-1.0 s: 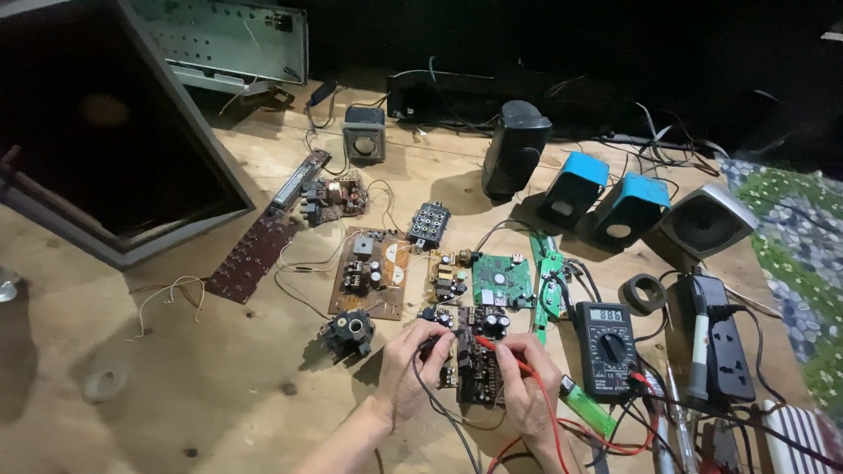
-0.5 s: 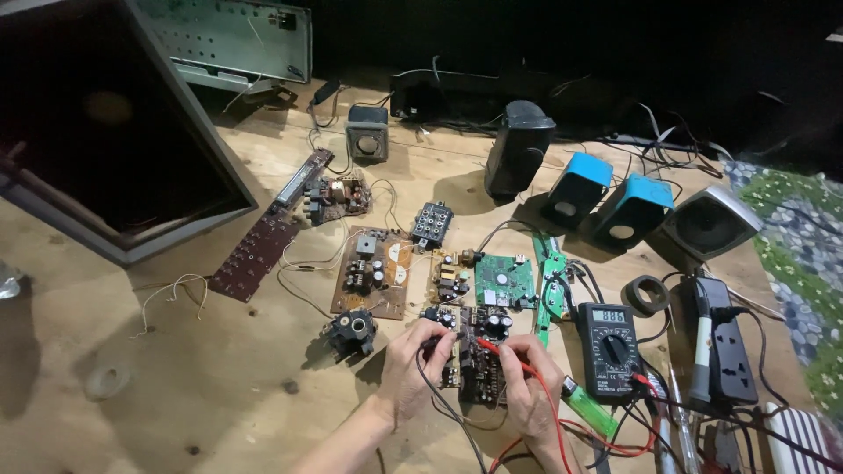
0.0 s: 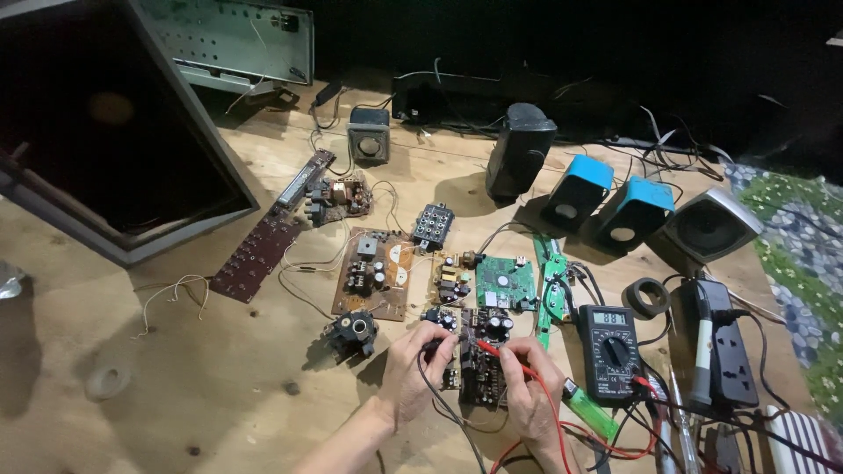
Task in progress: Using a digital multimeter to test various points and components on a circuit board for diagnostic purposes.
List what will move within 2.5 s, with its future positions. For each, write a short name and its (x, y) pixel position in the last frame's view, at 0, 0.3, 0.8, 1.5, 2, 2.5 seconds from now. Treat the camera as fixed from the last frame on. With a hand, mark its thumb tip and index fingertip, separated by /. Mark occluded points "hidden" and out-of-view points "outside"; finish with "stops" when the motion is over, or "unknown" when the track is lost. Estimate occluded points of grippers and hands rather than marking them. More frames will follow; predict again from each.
red multimeter probe: (493, 350) (492, 350) (513, 349) (514, 350) (511, 348) (502, 345)
left hand: (453, 338)/(450, 345) (454, 339)/(450, 345) (464, 349)/(462, 348) stops
right hand: (508, 349)/(502, 358) (506, 350)/(502, 359) (531, 348)/(524, 359) (528, 349)/(527, 360) (520, 349)/(518, 357) (502, 349)/(500, 348)

